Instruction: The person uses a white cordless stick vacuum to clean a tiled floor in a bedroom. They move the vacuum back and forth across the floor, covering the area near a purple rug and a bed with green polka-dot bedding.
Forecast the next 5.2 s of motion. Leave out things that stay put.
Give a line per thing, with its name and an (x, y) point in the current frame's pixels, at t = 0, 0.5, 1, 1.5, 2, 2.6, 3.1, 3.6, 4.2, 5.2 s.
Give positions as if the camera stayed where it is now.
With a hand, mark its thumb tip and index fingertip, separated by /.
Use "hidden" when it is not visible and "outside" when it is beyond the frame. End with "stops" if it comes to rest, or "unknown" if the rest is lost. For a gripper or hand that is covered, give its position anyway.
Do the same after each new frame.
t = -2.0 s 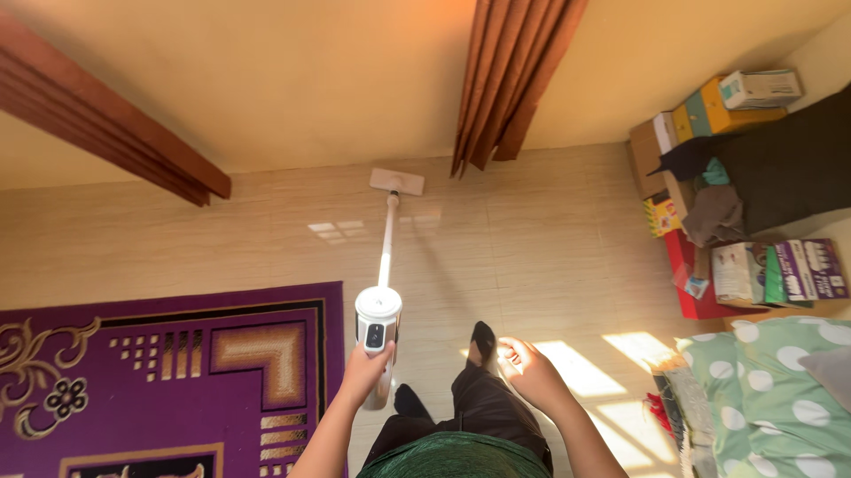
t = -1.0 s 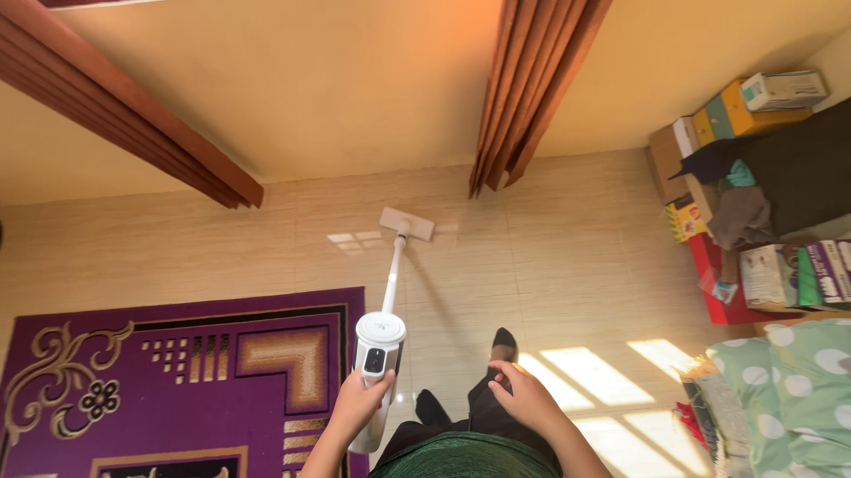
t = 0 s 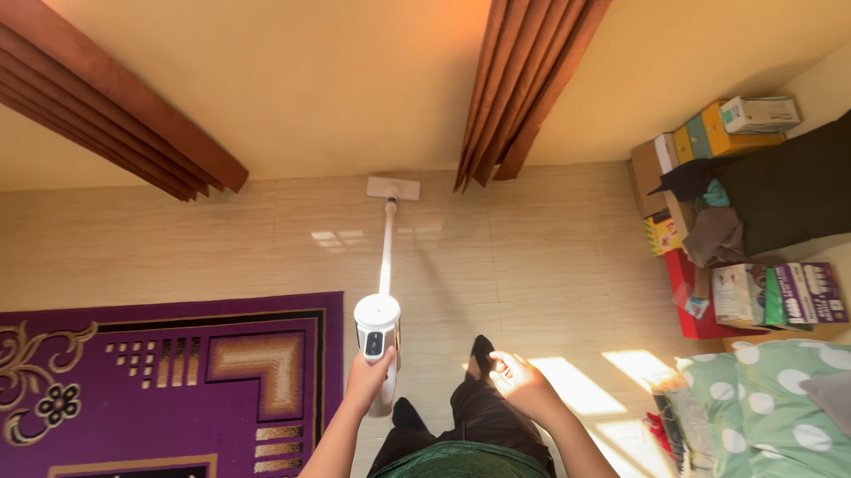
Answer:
white cordless stick vacuum: (380, 301) (323, 395) (333, 388) (399, 288) (406, 289) (342, 385) (357, 350) (385, 265) (369, 327) (379, 343)
left hand: (392, 349)/(388, 356) (322, 469)/(317, 458) (339, 457)/(331, 451) (412, 341)/(404, 341) (419, 338)/(412, 342) (348, 454)/(341, 459) (371, 406)/(370, 412) (400, 306)/(397, 318) (379, 384)/(373, 389) (385, 406)/(381, 395)
right hand: (494, 376)/(493, 357) (444, 439)/(447, 417) (447, 439)/(449, 415) (501, 393)/(503, 373) (524, 361)/(521, 341) (461, 431)/(460, 409) (467, 425)/(467, 404) (506, 374)/(505, 357) (490, 393)/(490, 373) (488, 435)/(489, 413)

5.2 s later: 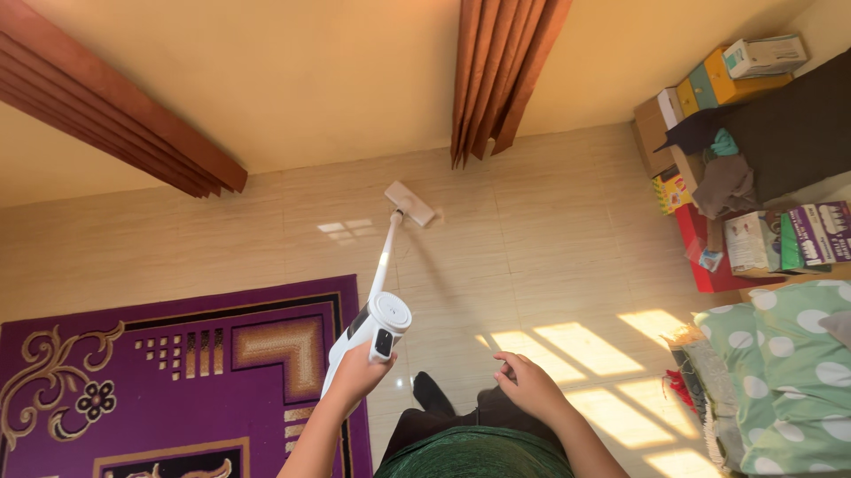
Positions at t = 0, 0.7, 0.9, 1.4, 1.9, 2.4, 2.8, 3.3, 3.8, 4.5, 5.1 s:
white cordless stick vacuum: (384, 300) (460, 242) (469, 249) (479, 301) (495, 259) (484, 208) (482, 211) (490, 258) (504, 297) (528, 213) (527, 222)
left hand: (395, 356)/(391, 349) (476, 278)/(473, 297) (486, 286)/(482, 303) (500, 352)/(488, 357) (521, 304)/(506, 309) (506, 245)/(502, 259) (504, 244)/(503, 256) (510, 303)/(504, 316) (532, 349)/(517, 350) (565, 251)/(555, 264) (550, 256)/(542, 259)
right hand: (496, 376)/(495, 358) (593, 346)/(587, 331) (606, 342)/(599, 327) (638, 334)/(630, 321) (621, 327)/(612, 313) (582, 288)/(576, 277) (575, 289)/(570, 278) (620, 332)/(612, 317) (625, 344)/(615, 331) (549, 298)/(550, 266) (542, 277)/(547, 254)

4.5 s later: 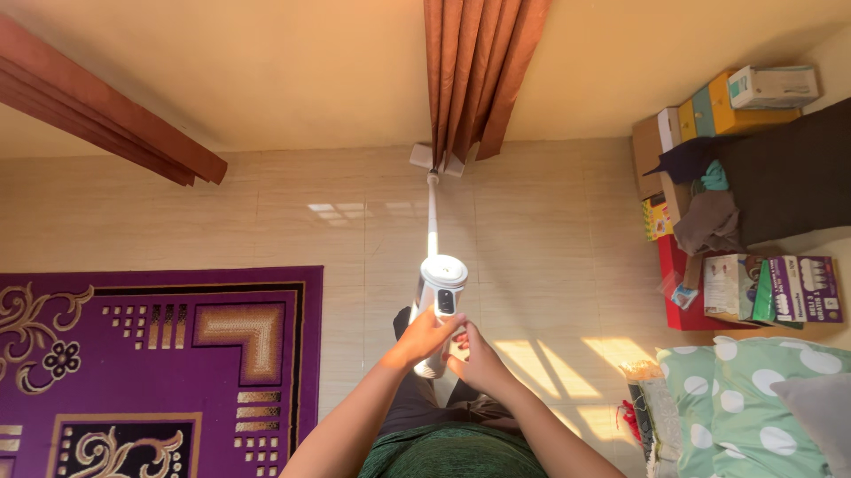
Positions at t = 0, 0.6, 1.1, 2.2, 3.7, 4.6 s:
white cordless stick vacuum: (440, 264) (457, 262) (493, 317) (397, 279) (364, 312) (345, 301)
left hand: (462, 318)/(455, 326) (452, 317)/(452, 314) (422, 377)/(423, 375) (265, 370)/(271, 368) (245, 355)/(252, 354) (222, 367)/(226, 366)
right hand: (446, 359)/(461, 321) (460, 325)/(473, 299) (508, 389)/(520, 358) (390, 338)/(411, 316) (364, 380)/(368, 355) (338, 369)/(358, 345)

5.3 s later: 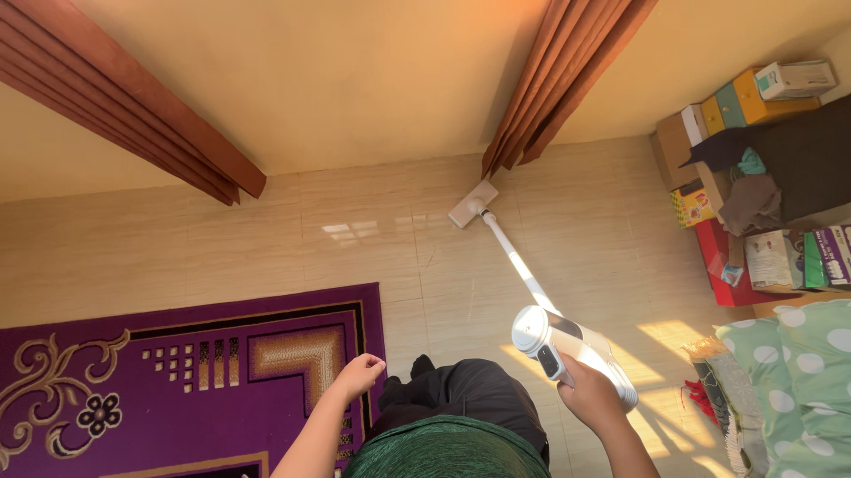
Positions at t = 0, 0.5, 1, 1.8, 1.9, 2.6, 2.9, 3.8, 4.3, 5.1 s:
white cordless stick vacuum: (539, 317) (514, 277) (503, 305) (495, 294) (488, 282) (468, 264) (484, 288) (446, 272) (456, 291) (444, 272)
left hand: (386, 362)/(382, 362) (379, 370)/(376, 372) (374, 373)/(371, 373) (371, 374)/(369, 377) (369, 375)/(367, 377) (372, 369)/(370, 370) (370, 376)/(367, 377) (412, 353)/(411, 351) stops
right hand: (562, 384)/(555, 349) (541, 330)/(528, 312) (528, 371)/(527, 339) (528, 355)/(514, 320) (519, 340)/(507, 310) (481, 319)/(487, 300) (512, 349)/(510, 326) (476, 328)/(474, 308) (486, 352)/(481, 331) (479, 319)/(464, 306)

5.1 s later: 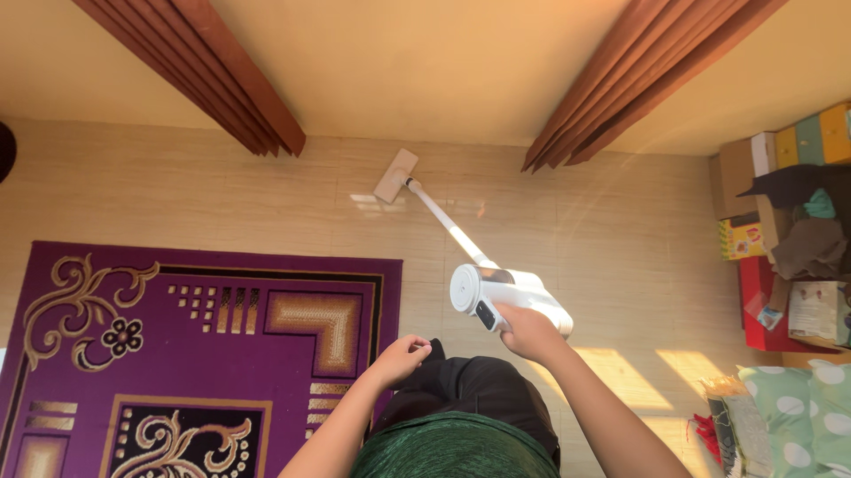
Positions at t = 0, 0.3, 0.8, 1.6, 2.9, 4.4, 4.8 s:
white cordless stick vacuum: (476, 276) (446, 257) (454, 281) (408, 269) (372, 299) (360, 319) (411, 289)
left hand: (428, 349)/(427, 347) (410, 359)/(410, 359) (440, 360)/(439, 359) (429, 316)/(436, 320) (387, 342)/(381, 357) (370, 365)/(357, 373) (409, 334)/(397, 351)
right hand: (505, 331)/(490, 314) (473, 307)/(466, 286) (479, 345)/(481, 319) (442, 364)/(436, 327) (507, 379)/(504, 357) (527, 386)/(522, 368) (535, 390)/(531, 371)

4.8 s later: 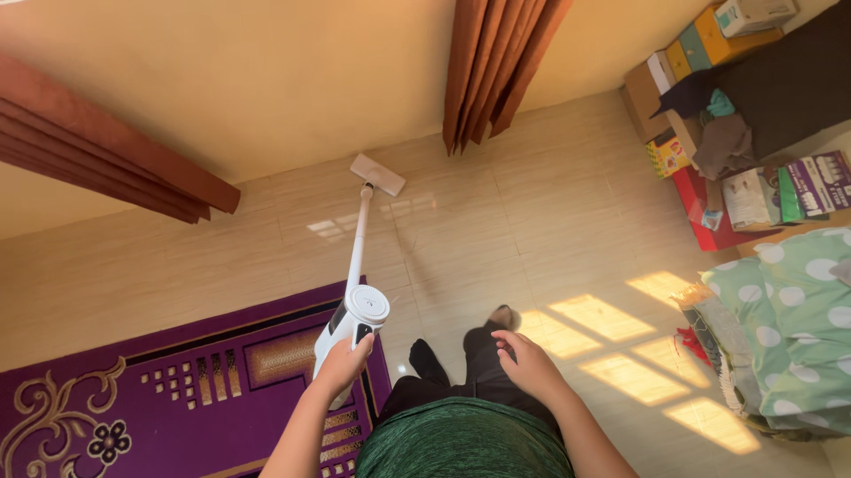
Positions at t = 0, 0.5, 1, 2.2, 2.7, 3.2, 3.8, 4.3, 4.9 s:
white cordless stick vacuum: (362, 293) (404, 295) (461, 343) (476, 248) (465, 243) (510, 324) (525, 322) (479, 259) (467, 271)
left hand: (370, 337)/(366, 356) (412, 338)/(418, 356) (474, 385)/(482, 411) (483, 281)/(493, 304) (473, 278)/(480, 299) (521, 357)/(531, 384) (540, 357)/(551, 376) (485, 290)/(496, 306) (478, 308)/(486, 324)
right hand: (500, 352)/(495, 335) (546, 344)/(537, 330) (636, 364)/(623, 350) (598, 320)/(588, 307) (593, 319)/(583, 308) (636, 358)/(623, 345) (649, 370)/(634, 356) (623, 350)/(611, 337) (615, 336)/(603, 324)

